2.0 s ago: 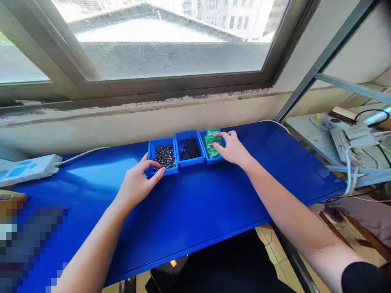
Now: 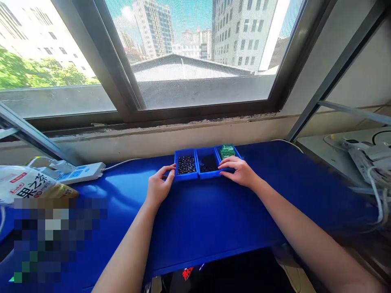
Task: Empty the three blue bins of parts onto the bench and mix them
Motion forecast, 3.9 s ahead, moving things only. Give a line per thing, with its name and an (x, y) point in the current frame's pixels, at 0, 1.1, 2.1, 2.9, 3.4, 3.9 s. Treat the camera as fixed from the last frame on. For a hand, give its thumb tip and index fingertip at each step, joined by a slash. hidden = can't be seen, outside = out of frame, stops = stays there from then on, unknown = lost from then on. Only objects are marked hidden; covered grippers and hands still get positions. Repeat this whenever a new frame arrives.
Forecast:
blue plastic bin: (186, 164) (186, 164) (186, 164) (184, 163) (177, 165) (168, 165)
bunch of silver screws: (186, 164) (186, 164) (186, 164) (184, 164) (177, 166) (168, 168)
left hand: (175, 171)/(177, 170) (179, 176)/(180, 171) (178, 171)/(174, 165) (175, 168)/(172, 176) (167, 163)/(162, 166) (151, 161)/(146, 163)
right hand: (221, 173)/(219, 170) (223, 172)/(215, 169) (222, 168)/(216, 167) (218, 167)/(214, 166) (220, 168)/(216, 167) (211, 188)/(203, 183)

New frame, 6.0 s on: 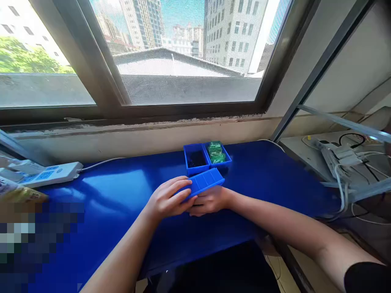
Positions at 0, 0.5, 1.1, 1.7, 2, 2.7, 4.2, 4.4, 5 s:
blue plastic bin: (203, 182) (204, 183) (174, 167) (147, 157) (155, 161) (166, 162) (161, 164) stops
blue plastic bin: (218, 155) (218, 155) (218, 155) (218, 155) (218, 155) (216, 154) (204, 147) (181, 163) (173, 164)
bunch of silver screws: hidden hidden (210, 183) (204, 194) (208, 191) (198, 206) stops
bunch of green parts packets: (216, 152) (216, 152) (216, 152) (216, 152) (216, 152) (215, 150) (204, 141) (183, 159) (184, 174)
left hand: (191, 198)/(190, 195) (193, 200)/(191, 198) (163, 181)/(157, 177) (133, 167)/(135, 168) (142, 167)/(143, 168) (156, 168)/(154, 165) (165, 171)/(163, 163) (164, 162)/(164, 154) (171, 170)/(151, 153)
right hand: (194, 215)/(191, 211) (193, 213)/(193, 209) (194, 216)/(189, 208) (156, 226)/(157, 220) (175, 209)/(178, 211) (218, 164)/(214, 158) (212, 161)/(208, 162) (200, 179)/(193, 182) (191, 195)/(185, 163)

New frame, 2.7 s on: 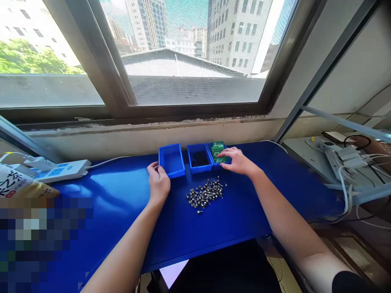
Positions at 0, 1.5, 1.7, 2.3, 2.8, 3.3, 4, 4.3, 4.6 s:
blue plastic bin: (219, 154) (207, 146) (185, 161) (177, 163) (188, 167) (185, 164) (193, 168) (196, 171) (186, 169)
bunch of green parts packets: (218, 151) (207, 141) (187, 158) (188, 172) (201, 182) (204, 181) (208, 185) (212, 184) (205, 189)
left hand: (161, 167)/(159, 164) (170, 170)/(168, 162) (169, 161)/(169, 153) (176, 169)/(157, 152) (193, 175)/(174, 155) (192, 175)/(173, 152) (198, 182)/(190, 160) (200, 186)/(198, 164) (190, 188)/(187, 164)
right hand: (221, 164)/(217, 158) (215, 161)/(212, 162) (204, 178)/(198, 181) (195, 193)/(189, 162) (202, 190)/(190, 164) (202, 181)/(195, 176) (213, 176)/(206, 177) (216, 184)/(209, 173) (218, 184)/(212, 163)

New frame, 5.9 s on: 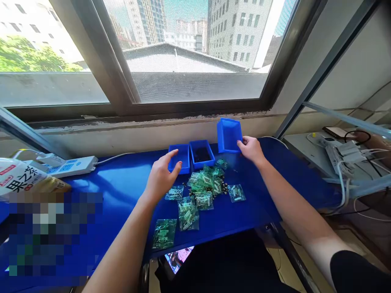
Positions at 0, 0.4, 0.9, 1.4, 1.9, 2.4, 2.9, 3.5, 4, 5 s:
blue plastic bin: (202, 154) (202, 154) (202, 154) (202, 154) (202, 154) (202, 154) (202, 154) (205, 147) (190, 161) (207, 164)
blue plastic bin: (230, 136) (228, 144) (223, 144) (221, 151) stops
bunch of green parts packets: (200, 190) (200, 190) (203, 190) (203, 189) (195, 203) stops
bunch of black screws: (202, 155) (202, 155) (202, 155) (202, 155) (202, 155) (202, 155) (202, 155) (204, 149) (193, 168) (208, 183)
left hand: (182, 165)/(180, 152) (184, 170)/(187, 163) (198, 187)/(202, 179) (198, 186)/(202, 170) (193, 195)/(192, 185) (191, 193)/(193, 184) (192, 192)/(193, 188) (184, 174)/(184, 168) (190, 165)/(180, 157) (202, 182)/(198, 162)
right hand: (235, 143)/(236, 147) (234, 145)/(234, 149) (229, 144)/(230, 146) (227, 149)/(227, 147) (214, 191)/(206, 179) (212, 185)/(205, 176) (205, 190)/(199, 185) (207, 165)/(208, 165) (200, 185)/(200, 170) (208, 174)/(200, 172)

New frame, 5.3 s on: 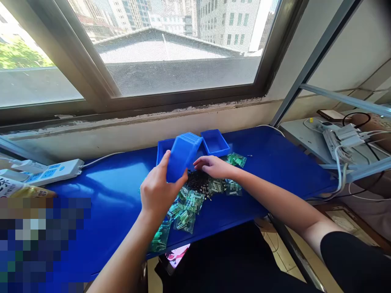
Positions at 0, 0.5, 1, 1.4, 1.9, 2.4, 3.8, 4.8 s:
blue plastic bin: (183, 157) (180, 136) (193, 143) stops
bunch of green parts packets: (188, 203) (188, 203) (188, 203) (188, 203) (188, 203) (188, 203) (194, 192) (195, 180)
left hand: (182, 172)/(168, 151) (175, 143)/(168, 142) (177, 160)/(180, 157) (181, 159)/(183, 155) (185, 160)/(183, 153) (183, 158)/(181, 153) (194, 211)/(192, 181) (191, 173)/(185, 160)
right hand: (203, 169)/(193, 167) (195, 159)/(190, 154) (200, 158)/(202, 158) (198, 160)/(194, 151) (204, 157)/(199, 141) (205, 155)/(196, 143) (229, 185)/(226, 156) (202, 174)/(204, 159)

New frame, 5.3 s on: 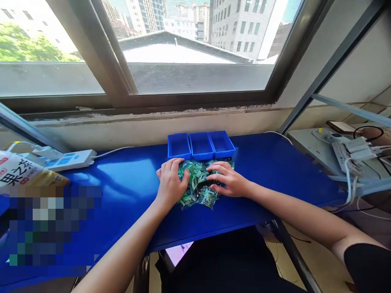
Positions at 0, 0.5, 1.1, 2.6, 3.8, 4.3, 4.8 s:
bunch of green parts packets: (198, 182) (195, 181) (194, 180) (192, 182) (195, 177) (191, 176) (196, 180)
left hand: (186, 170)/(184, 161) (181, 174)/(185, 168) (176, 171)/(180, 167) (175, 158)/(180, 155) (186, 164)/(190, 161) (190, 166)/(192, 165) (196, 166)/(196, 169)
right hand: (214, 188)/(208, 181) (212, 210)/(201, 202) (214, 201)/(204, 202) (219, 171)/(210, 168) (207, 159)/(201, 155) (206, 163)/(203, 158) (210, 166)/(207, 160)

